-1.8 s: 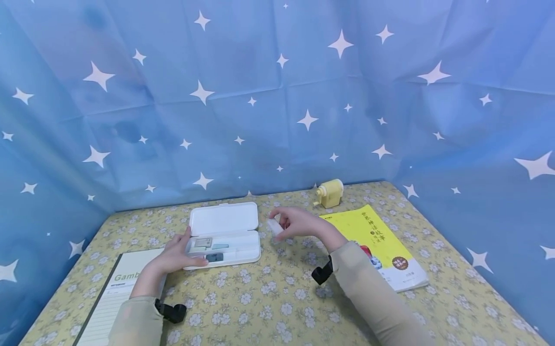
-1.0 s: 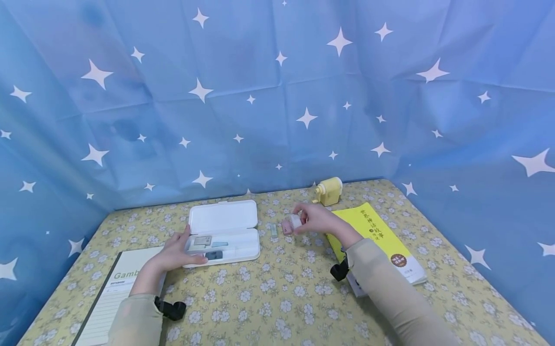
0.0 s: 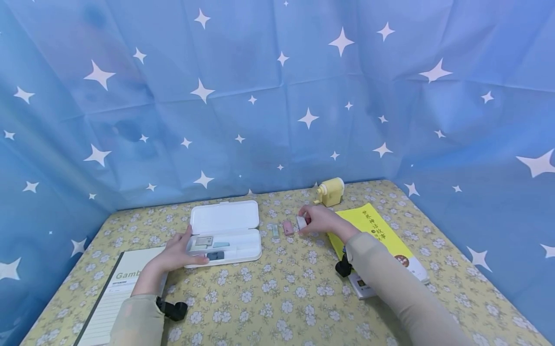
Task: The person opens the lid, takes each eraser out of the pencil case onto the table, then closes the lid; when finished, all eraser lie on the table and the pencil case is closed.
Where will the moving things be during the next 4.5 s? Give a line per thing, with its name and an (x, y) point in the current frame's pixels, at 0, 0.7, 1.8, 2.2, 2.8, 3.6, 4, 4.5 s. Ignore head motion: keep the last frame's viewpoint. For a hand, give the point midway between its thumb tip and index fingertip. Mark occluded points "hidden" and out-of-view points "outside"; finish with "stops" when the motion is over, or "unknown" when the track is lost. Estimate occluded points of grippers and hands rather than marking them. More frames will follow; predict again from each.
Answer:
right hand: (305, 225) (304, 227) (265, 219) (239, 232) (227, 240) stops

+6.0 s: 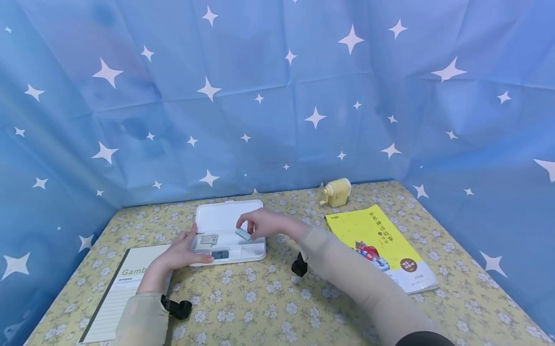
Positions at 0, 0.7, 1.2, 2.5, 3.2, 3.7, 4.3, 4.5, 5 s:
light blue eraser: (243, 234) (263, 228) (283, 224) (318, 221) stops
right hand: (250, 234) (269, 227) (290, 223) (327, 221) (326, 223) (325, 225) (326, 224) (324, 218) (282, 218)

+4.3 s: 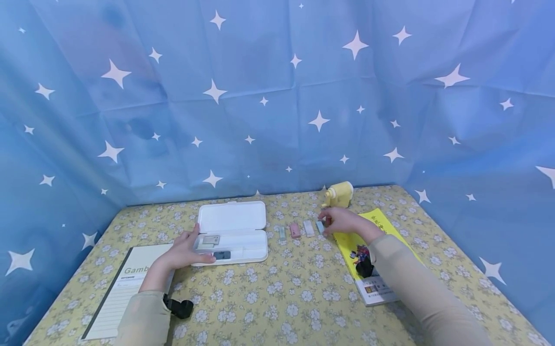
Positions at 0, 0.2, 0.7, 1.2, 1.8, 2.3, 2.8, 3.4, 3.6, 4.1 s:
dark blue eraser: (222, 255) (222, 255) (222, 255) (222, 255) (222, 255) (222, 255) (223, 255) (224, 252) (227, 246) (247, 233)
right hand: (327, 226) (326, 221) (285, 220) (240, 237) (228, 252) (229, 255) (228, 256) (230, 251) (233, 246) (253, 234)

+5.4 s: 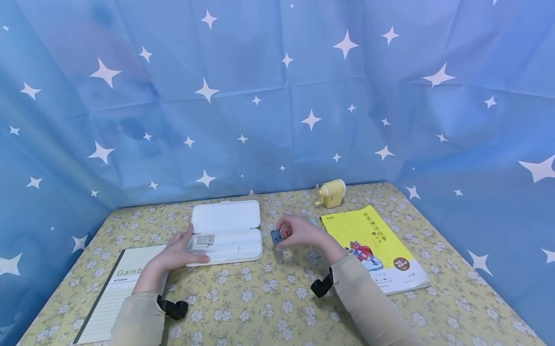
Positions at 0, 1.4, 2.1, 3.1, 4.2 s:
dark blue eraser: (277, 238) (279, 250) stops
right hand: (283, 241) (286, 252) (287, 253) (262, 236) (208, 246)

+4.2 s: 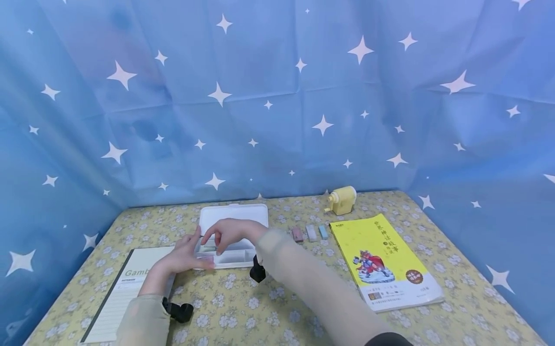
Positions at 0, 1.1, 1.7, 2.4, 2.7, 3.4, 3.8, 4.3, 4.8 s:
light pink eraser: (206, 259) (206, 259) (208, 257) (209, 256) (211, 256) (222, 252) (237, 251) (258, 245) (280, 242)
right hand: (216, 249) (210, 261) (210, 260) (212, 260) (213, 261) (228, 252) (242, 252) (263, 245) (283, 242)

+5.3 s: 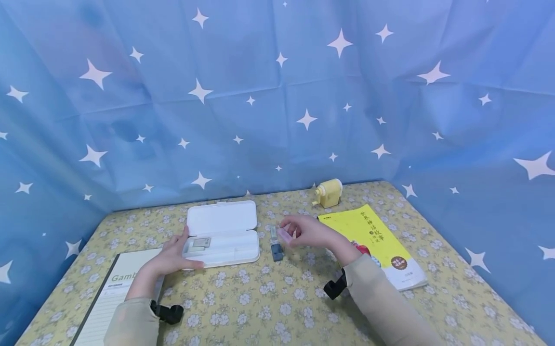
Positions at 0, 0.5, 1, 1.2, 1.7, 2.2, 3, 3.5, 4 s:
light pink eraser: (284, 235) (290, 237) (292, 242) (292, 245) (291, 248) stops
right hand: (290, 237) (295, 239) (297, 244) (297, 248) (297, 251) (296, 252) (296, 253) (292, 241) (253, 237)

